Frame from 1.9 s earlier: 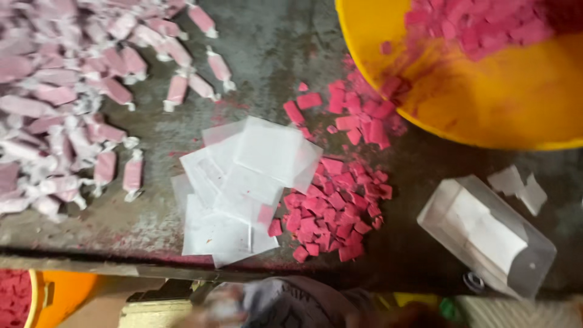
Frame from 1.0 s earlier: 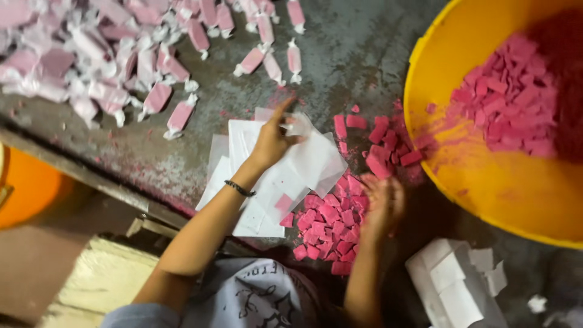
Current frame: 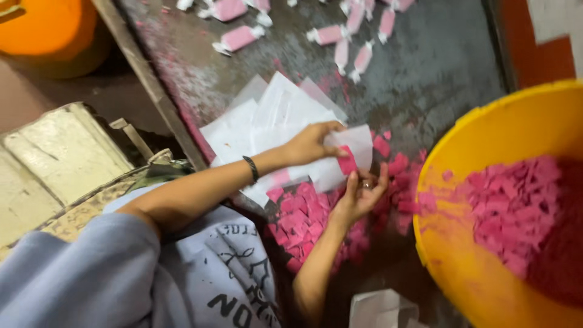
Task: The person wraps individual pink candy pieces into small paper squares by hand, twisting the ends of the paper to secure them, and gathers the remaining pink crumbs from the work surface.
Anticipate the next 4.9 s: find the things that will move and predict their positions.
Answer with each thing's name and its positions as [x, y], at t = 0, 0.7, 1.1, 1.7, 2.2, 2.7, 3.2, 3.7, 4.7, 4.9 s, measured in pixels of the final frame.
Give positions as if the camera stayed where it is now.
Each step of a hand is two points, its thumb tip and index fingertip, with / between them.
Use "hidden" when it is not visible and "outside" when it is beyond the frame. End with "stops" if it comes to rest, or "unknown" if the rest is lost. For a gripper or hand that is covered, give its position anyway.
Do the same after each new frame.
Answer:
pink candy piece: [346, 159] [348, 164] [351, 165] [350, 170] [343, 165] [342, 180] [346, 180] [350, 186] hidden hidden
white paper square: [351, 149] [353, 158] [351, 165] [353, 171] [348, 167] [345, 177] [339, 175] [350, 187] hidden hidden
white paper square: hidden hidden hidden hidden hidden hidden hidden [326, 143] [336, 154] [336, 151]
left hand: [348, 151]/[349, 130] [350, 157]/[352, 142] [334, 159]/[360, 117] [342, 174]/[363, 143] [343, 160]/[339, 153] [346, 177]/[350, 172] [346, 174]/[352, 168] [349, 195]/[339, 181] [316, 124]/[316, 127] [310, 128]/[324, 113]
right hand: [354, 171]/[388, 168] [355, 171]/[362, 163] [360, 176]/[362, 171] [358, 179]/[360, 176] [360, 184]/[379, 166] [349, 184]/[361, 176] [355, 184]/[356, 186] [372, 188]/[375, 193] [397, 200]/[385, 204] [369, 198]/[396, 189]

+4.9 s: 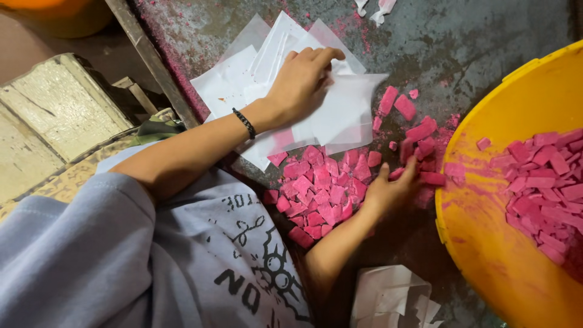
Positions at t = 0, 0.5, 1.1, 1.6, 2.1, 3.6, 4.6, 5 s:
pink candy piece: [397, 174] [394, 144] [366, 146] [366, 144] [365, 142] [359, 147] [367, 148] [361, 168]
white paper square: [351, 108] [386, 85] [349, 133] [367, 137] [367, 140] [357, 137] [365, 148] [358, 167]
left hand: [323, 81]/[340, 61] [362, 90]/[354, 82] [356, 137]/[365, 110] [360, 131]/[371, 106] [361, 127]/[381, 104] [369, 137]/[380, 101] [371, 135]/[353, 137] [358, 179]/[350, 161]
right hand: [388, 166]/[421, 158] [399, 156]/[408, 151] [393, 155]/[414, 138] [381, 147]/[398, 136] [370, 149]/[385, 138] [367, 153]/[377, 145] [387, 158]/[388, 162] [379, 159]/[381, 159]

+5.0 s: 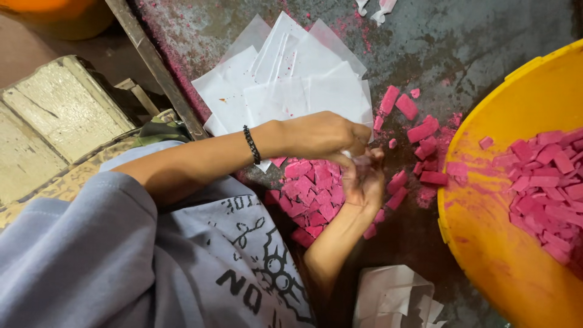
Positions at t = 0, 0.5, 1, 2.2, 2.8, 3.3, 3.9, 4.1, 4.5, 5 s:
pink candy piece: [397, 181] [399, 178] [370, 176] [364, 104] [359, 127] [345, 127] [350, 138] [347, 135] [345, 142] [342, 135]
white paper square: [339, 96] [339, 96] [343, 82] [358, 77] [394, 145] [369, 138] [391, 150] [396, 144] [382, 157] [376, 153]
left hand: [358, 172]/[350, 155] [345, 103]/[342, 76] [355, 86]/[358, 63] [358, 101]/[361, 90] [350, 121]/[346, 119] [314, 89]/[316, 80] [329, 130]/[330, 127] [331, 121]/[339, 84] [333, 139]/[337, 132] [324, 129]/[330, 121]
right hand: [379, 154]/[382, 154] [390, 173]/[406, 173] [375, 173]/[388, 180] [367, 117]/[394, 109] [350, 134]/[355, 124] [341, 134]/[342, 123] [345, 141]/[344, 124] [338, 145]/[370, 117] [338, 135]/[340, 132] [341, 133]/[342, 129]

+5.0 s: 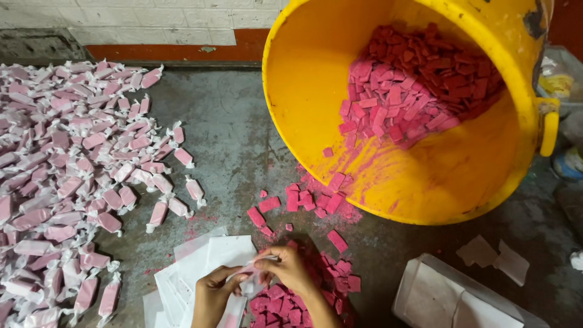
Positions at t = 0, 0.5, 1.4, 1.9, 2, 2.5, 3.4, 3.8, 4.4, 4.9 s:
pink candy piece: [334, 202] [334, 202] [334, 202] [334, 202] [334, 202] [322, 213] [263, 249] [253, 256] [259, 258] [256, 262]
white paper square: hidden hidden [228, 268] [228, 268] [217, 255] [251, 257] [251, 247] [246, 256] [254, 260] [252, 265]
left hand: [245, 277]/[245, 267] [243, 271]/[248, 271] [200, 267]/[195, 251] [200, 271]/[202, 268] [209, 264]/[197, 256] [236, 255]/[234, 248] [248, 260]/[240, 245] [245, 265]/[240, 267] [250, 265]/[245, 268] [249, 266]/[244, 273]
right hand: [254, 265]/[253, 262] [264, 252]/[269, 254] [315, 225]/[319, 213] [333, 222]/[331, 210] [324, 223]/[331, 203] [316, 225]/[319, 215] [263, 254]/[270, 246] [274, 245]/[278, 233] [272, 247]/[273, 248] [258, 259]/[260, 253]

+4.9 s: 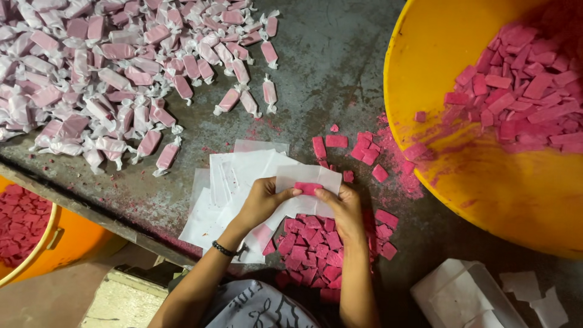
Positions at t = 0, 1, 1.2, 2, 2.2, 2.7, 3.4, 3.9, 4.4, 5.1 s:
pink candy piece: [308, 189] [309, 193] [308, 188] [315, 198] [318, 196] [324, 206] hidden hidden hidden hidden
white paper square: [308, 190] [318, 192] [314, 183] [315, 193] [317, 191] [319, 201] hidden hidden hidden hidden
pink candy piece: [386, 219] [386, 219] [386, 219] [386, 219] [386, 219] [386, 219] [385, 217] [313, 184] [291, 189] [298, 187]
white paper square: hidden hidden hidden hidden hidden [280, 182] [280, 182] [274, 186] [293, 186] [300, 191]
left hand: [305, 189]/[297, 193] [314, 194]/[311, 190] [309, 183]/[301, 180] [311, 193]/[309, 191] [310, 202]/[313, 182] [319, 211]/[304, 207] [265, 194]/[248, 173] [265, 173]/[260, 169] [288, 187]/[281, 159] [283, 199]/[283, 167]
right hand: [315, 187]/[317, 183] [318, 187]/[318, 185] [319, 205]/[329, 160] [323, 197]/[329, 192] [332, 187]/[340, 187] [329, 188]/[340, 189] [382, 221]/[396, 213] [321, 191]/[328, 175] [298, 193]/[302, 179] [304, 189]/[309, 179]

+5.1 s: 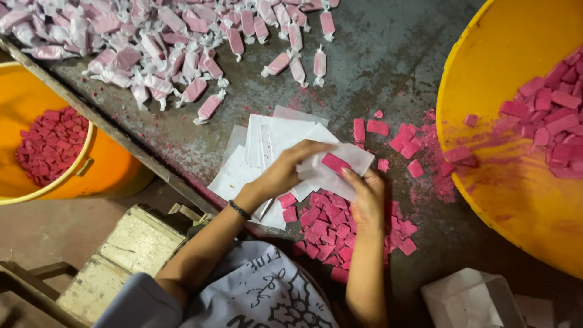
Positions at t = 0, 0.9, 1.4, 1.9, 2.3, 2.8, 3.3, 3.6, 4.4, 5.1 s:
pink candy piece: [335, 164] [332, 167] [331, 164] [332, 166] [318, 166] [318, 167] [320, 166] [328, 174] [333, 171] [327, 152]
white paper square: [335, 169] [333, 162] [335, 158] [336, 159] [321, 161] [322, 162] [324, 160] [324, 171] [333, 172] [328, 153]
left hand: [319, 172]/[328, 139] [324, 162]/[313, 122] [308, 162]/[307, 131] [310, 164]/[309, 136] [316, 160]/[310, 160] [318, 160]/[309, 160] [320, 159]/[313, 159] [326, 169]/[325, 165] [323, 176]/[330, 161] [311, 162]/[314, 152]
right hand: [341, 167]/[346, 159] [341, 170]/[361, 145] [341, 168]/[357, 147] [340, 168]/[354, 152] [346, 171]/[356, 156] [334, 172]/[338, 166] [330, 171]/[342, 160] [335, 174]/[337, 168] [350, 170]/[352, 166] [374, 164]/[376, 162]

